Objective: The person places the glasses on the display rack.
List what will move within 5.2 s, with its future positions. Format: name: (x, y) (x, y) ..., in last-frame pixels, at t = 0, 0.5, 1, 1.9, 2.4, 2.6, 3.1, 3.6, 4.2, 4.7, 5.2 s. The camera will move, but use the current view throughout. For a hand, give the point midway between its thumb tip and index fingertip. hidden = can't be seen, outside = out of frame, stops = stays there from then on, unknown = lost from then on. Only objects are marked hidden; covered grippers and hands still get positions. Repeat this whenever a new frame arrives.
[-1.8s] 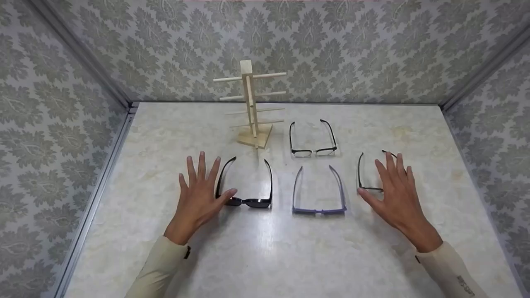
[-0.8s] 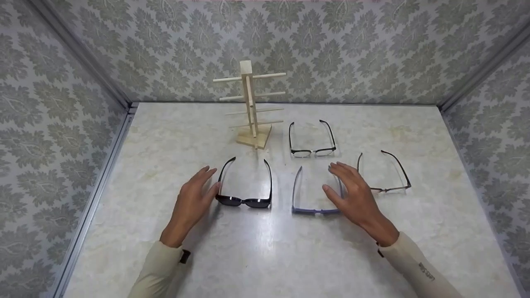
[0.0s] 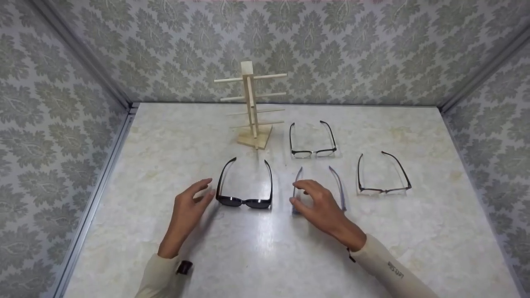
black sunglasses: (243, 202) (243, 202) (243, 202) (245, 201) (250, 199) (252, 196) (259, 182) (260, 171) (258, 161) (257, 152) (256, 145)
left hand: (209, 183) (211, 187) (212, 188) (214, 190) (218, 187) (220, 184) (225, 172) (227, 163) (227, 152) (225, 143) (224, 135)
right hand: (287, 191) (276, 195) (268, 195) (265, 188) (272, 184) (275, 180) (281, 166) (282, 155) (279, 146) (277, 140) (275, 135)

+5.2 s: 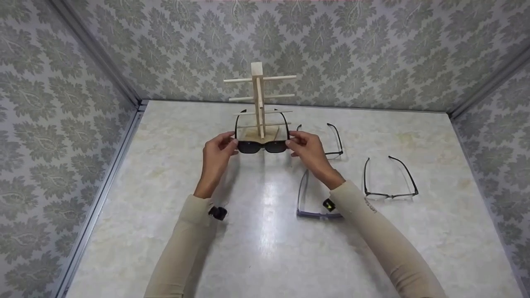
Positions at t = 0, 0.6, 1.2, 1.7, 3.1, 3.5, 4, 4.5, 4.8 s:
left hand: (232, 135) (234, 135) (233, 136) (231, 137) (239, 165) (247, 170) (257, 177) (275, 188) (285, 194)
right hand: (282, 136) (282, 134) (282, 136) (287, 134) (330, 196) (346, 202) (346, 202) (349, 200) (344, 201)

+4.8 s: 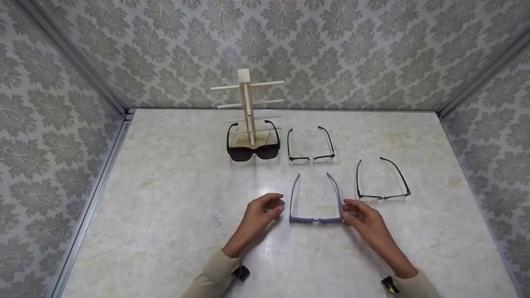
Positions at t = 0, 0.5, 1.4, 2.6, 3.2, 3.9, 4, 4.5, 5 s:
purple-framed sunglasses: (316, 220) (317, 221) (310, 221) (296, 212) (286, 205) (276, 200) (274, 199) (266, 191) (261, 178)
left hand: (279, 200) (285, 202) (283, 204) (269, 199) (256, 193) (244, 189) (243, 188) (234, 181) (229, 168)
right hand: (337, 205) (336, 206) (331, 210) (319, 199) (307, 190) (297, 185) (295, 184) (288, 175) (283, 162)

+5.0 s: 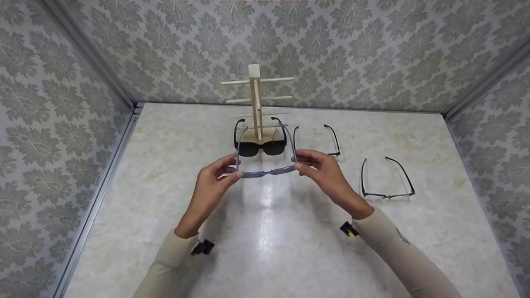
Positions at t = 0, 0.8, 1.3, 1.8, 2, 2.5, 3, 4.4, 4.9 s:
purple-framed sunglasses: (267, 172) (264, 155) (262, 147) (261, 143) (261, 141) (261, 137) stops
left hand: (236, 162) (233, 144) (232, 138) (232, 132) (232, 130) (232, 127) (232, 126) (230, 126) (222, 136)
right hand: (290, 157) (286, 142) (283, 135) (281, 129) (282, 128) (280, 125) (280, 124) (280, 123) (294, 131)

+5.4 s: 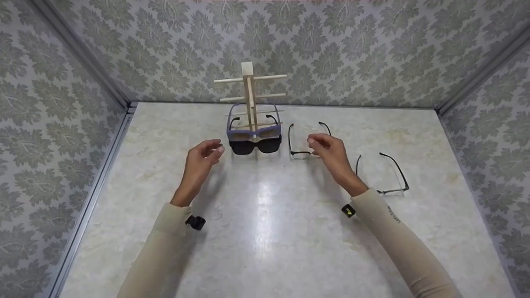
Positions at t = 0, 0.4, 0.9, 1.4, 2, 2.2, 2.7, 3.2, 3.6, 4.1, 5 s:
left hand: (218, 143) (226, 151) (236, 160) (246, 166) (258, 167) (264, 169) (277, 172) (292, 173) (305, 176) (321, 183) (347, 191)
right hand: (303, 137) (311, 143) (324, 150) (345, 151) (374, 157) (387, 160) (404, 169) (403, 174) (400, 176) (400, 180) (399, 182)

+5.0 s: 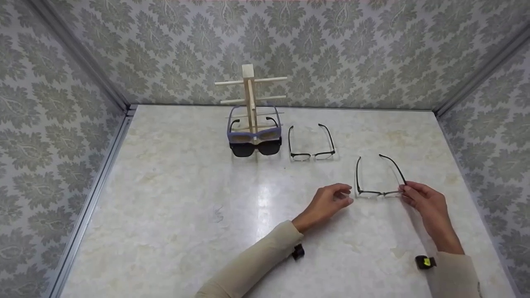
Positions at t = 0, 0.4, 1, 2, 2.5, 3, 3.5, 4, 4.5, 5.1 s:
thin dark-framed clear eyeglasses: (383, 194) (384, 193) (379, 194) (364, 186) (347, 182) (336, 179) (327, 179) (317, 176) (310, 173) (302, 173)
left hand: (347, 192) (354, 190) (352, 189) (336, 177) (317, 171) (306, 168) (295, 167) (285, 164) (277, 163) (267, 164)
right hand: (399, 183) (398, 185) (394, 187) (381, 180) (366, 176) (357, 173) (348, 171) (340, 168) (333, 165) (326, 163)

